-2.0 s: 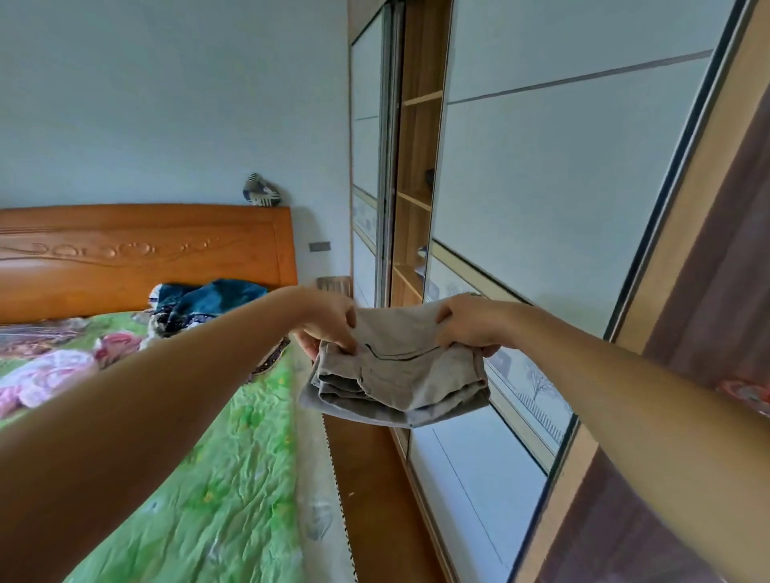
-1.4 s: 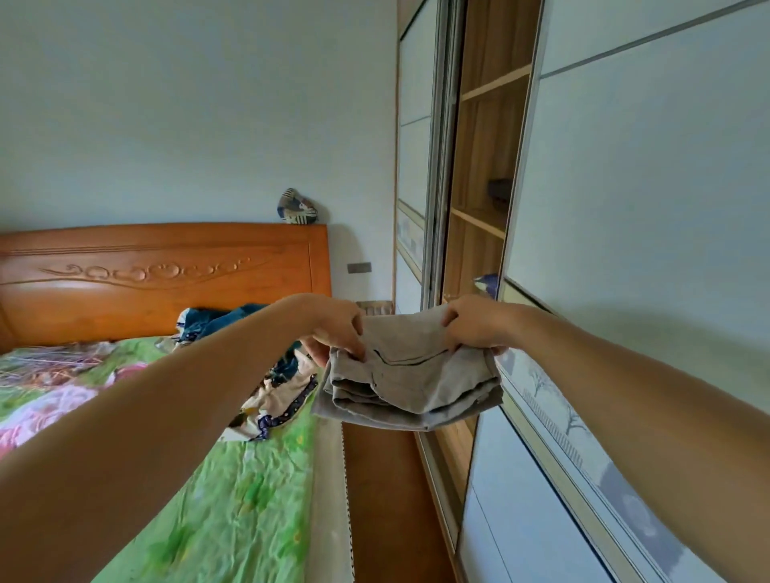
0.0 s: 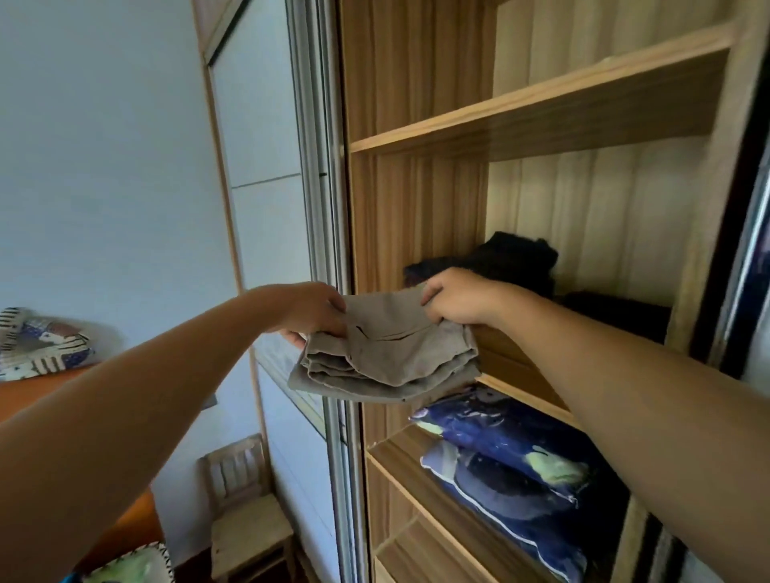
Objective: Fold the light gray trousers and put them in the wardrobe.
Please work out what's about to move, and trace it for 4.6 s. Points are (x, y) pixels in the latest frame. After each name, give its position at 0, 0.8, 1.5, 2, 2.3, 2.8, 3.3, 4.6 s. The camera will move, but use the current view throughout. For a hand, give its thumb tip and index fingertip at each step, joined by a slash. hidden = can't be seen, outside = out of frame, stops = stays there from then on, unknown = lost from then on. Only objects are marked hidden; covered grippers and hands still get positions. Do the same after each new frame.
light gray trousers: (387, 345) (502, 264) (567, 283) (578, 289) (572, 288) (494, 270) (494, 270) hidden
left hand: (351, 331)/(352, 312) (509, 260)/(519, 251) (579, 301)/(589, 299) (610, 307)/(604, 299) (602, 303)/(598, 294) (526, 301)/(525, 302) (400, 311)/(381, 321) (353, 313)/(351, 305)
right hand: (428, 318)/(417, 310) (602, 255)/(606, 259) (670, 314)/(685, 317) (616, 304)/(658, 307) (624, 302)/(644, 319) (557, 300)/(585, 307) (459, 313)/(484, 319) (342, 241)/(349, 241)

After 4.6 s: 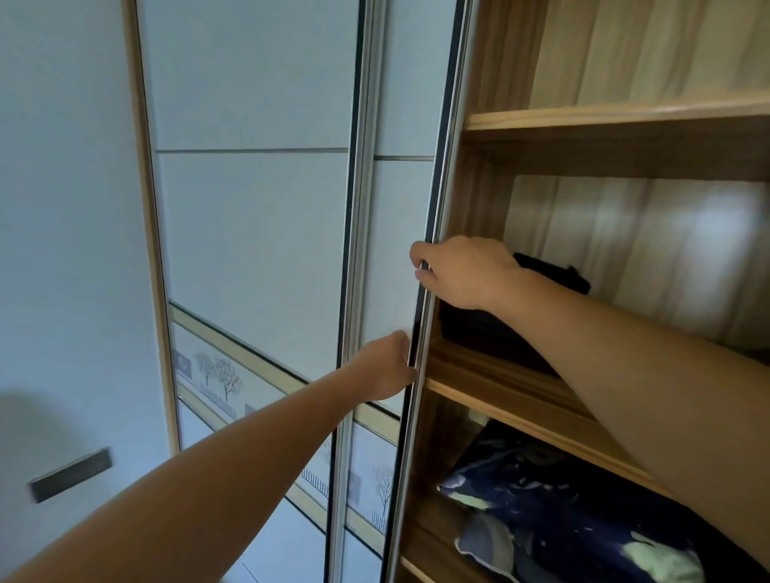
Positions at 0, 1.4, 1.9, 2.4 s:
white sliding wardrobe door: (392, 276) (602, 328) (636, 345) (656, 363)
left hand: (416, 369)/(411, 357) (682, 517)/outside outside outside
right hand: (420, 265)/(423, 263) outside outside outside

